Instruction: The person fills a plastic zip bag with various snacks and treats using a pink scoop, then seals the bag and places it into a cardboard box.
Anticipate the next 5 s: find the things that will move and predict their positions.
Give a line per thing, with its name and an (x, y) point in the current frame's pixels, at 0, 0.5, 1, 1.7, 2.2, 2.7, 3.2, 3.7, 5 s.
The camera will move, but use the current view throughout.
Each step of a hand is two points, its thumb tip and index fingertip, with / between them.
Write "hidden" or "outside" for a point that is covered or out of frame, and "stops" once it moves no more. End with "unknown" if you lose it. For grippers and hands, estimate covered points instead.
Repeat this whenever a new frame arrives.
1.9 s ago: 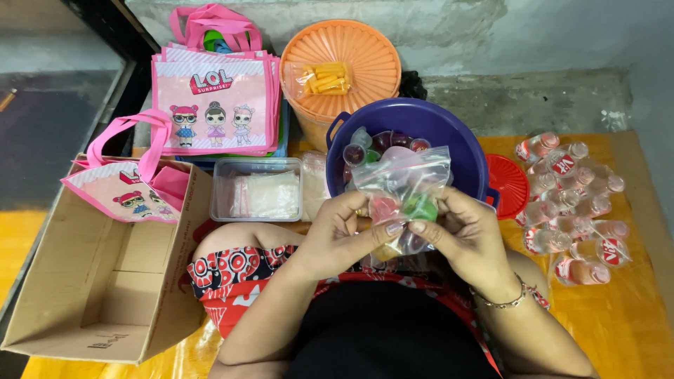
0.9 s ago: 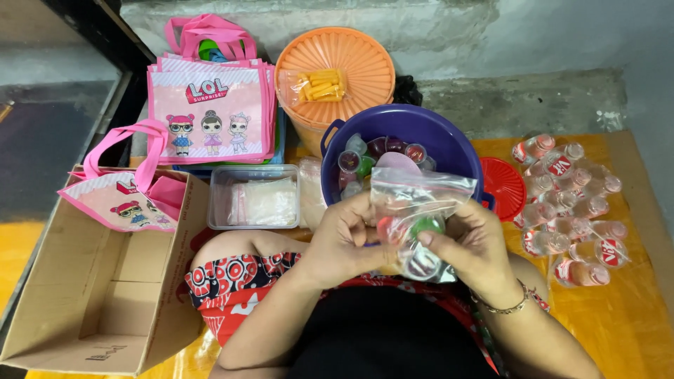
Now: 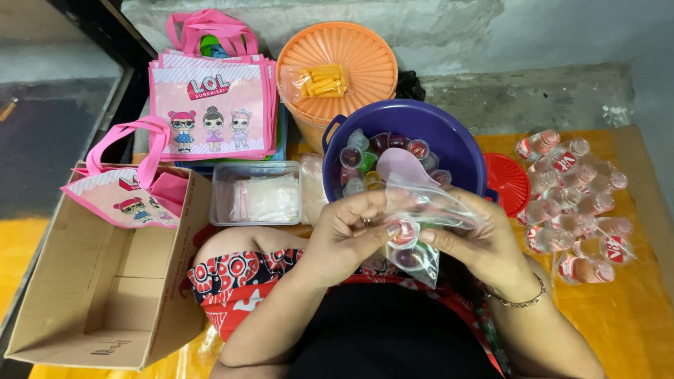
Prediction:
clear zip bag of jelly cups: (421, 230) (421, 237) (411, 222) (417, 219) (426, 222) (426, 230) (433, 230) (433, 229) (396, 201)
left hand: (407, 228)/(413, 196) (416, 245)/(415, 207) (415, 236)/(411, 202) (405, 239)/(404, 224) (407, 273)/(415, 231) (405, 274)/(408, 241) (408, 259)/(418, 241) (408, 258)/(417, 231) (399, 196)/(402, 175)
right hand: (417, 233)/(422, 210) (425, 221)/(424, 211) (438, 198)/(423, 205) (432, 186)/(437, 192) (428, 184)/(434, 186) (427, 185)/(428, 187) (436, 193)/(425, 192) (440, 184)/(433, 181) (419, 181)/(425, 198)

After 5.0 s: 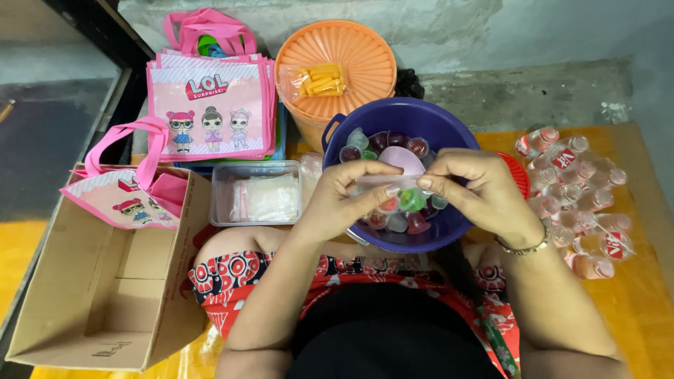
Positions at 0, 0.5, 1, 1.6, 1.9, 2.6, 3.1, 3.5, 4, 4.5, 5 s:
clear zip bag of jelly cups: (396, 199) (395, 193) (396, 192) (399, 192) (397, 192) (395, 195) (395, 194) (403, 187) (398, 191) (391, 193) (392, 193)
left hand: (399, 194)/(402, 173) (396, 174)/(401, 166) (398, 177)/(401, 172) (398, 179)/(405, 178) (382, 182)/(384, 177) (391, 181)/(390, 181) (390, 184)/(386, 185) (382, 185)/(382, 165) (386, 181)/(377, 185) (380, 178)/(381, 179) (382, 179)/(383, 180)
right hand: (418, 179)/(425, 196) (408, 178)/(413, 174) (411, 169)/(416, 169) (406, 181)/(409, 169) (414, 172)/(417, 171) (404, 179)/(411, 177) (409, 180)/(419, 181) (439, 166)/(441, 166) (409, 181)/(405, 168) (396, 191)/(395, 172) (393, 188)/(391, 172)

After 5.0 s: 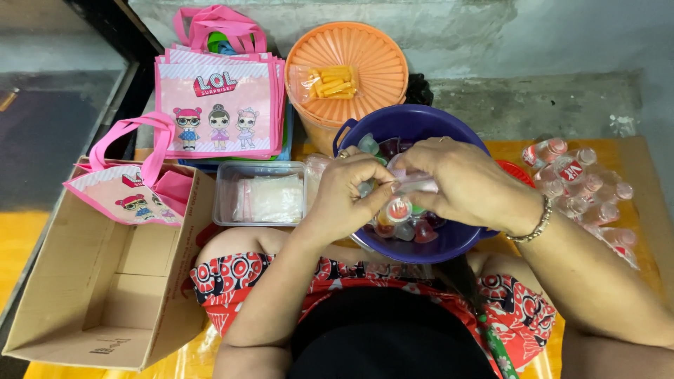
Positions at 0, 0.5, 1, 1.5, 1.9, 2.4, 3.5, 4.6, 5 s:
clear zip bag of jelly cups: (404, 202) (407, 202) (409, 199) (408, 200) (411, 199) (412, 200) (416, 207) (404, 201) (406, 183)
left hand: (395, 187)/(396, 189) (401, 189)/(400, 188) (407, 186)/(407, 186) (406, 186)/(405, 188) (407, 186)/(407, 187) (398, 191)/(399, 194) (409, 197)/(398, 199) (395, 189)/(393, 189) (411, 218)/(406, 166)
right hand: (405, 196)/(404, 181) (409, 186)/(415, 188) (427, 190)/(432, 184) (419, 192)/(425, 184) (421, 183)/(430, 187) (445, 186)/(444, 184) (440, 190)/(443, 197) (411, 188)/(411, 184) (425, 164)/(421, 165)

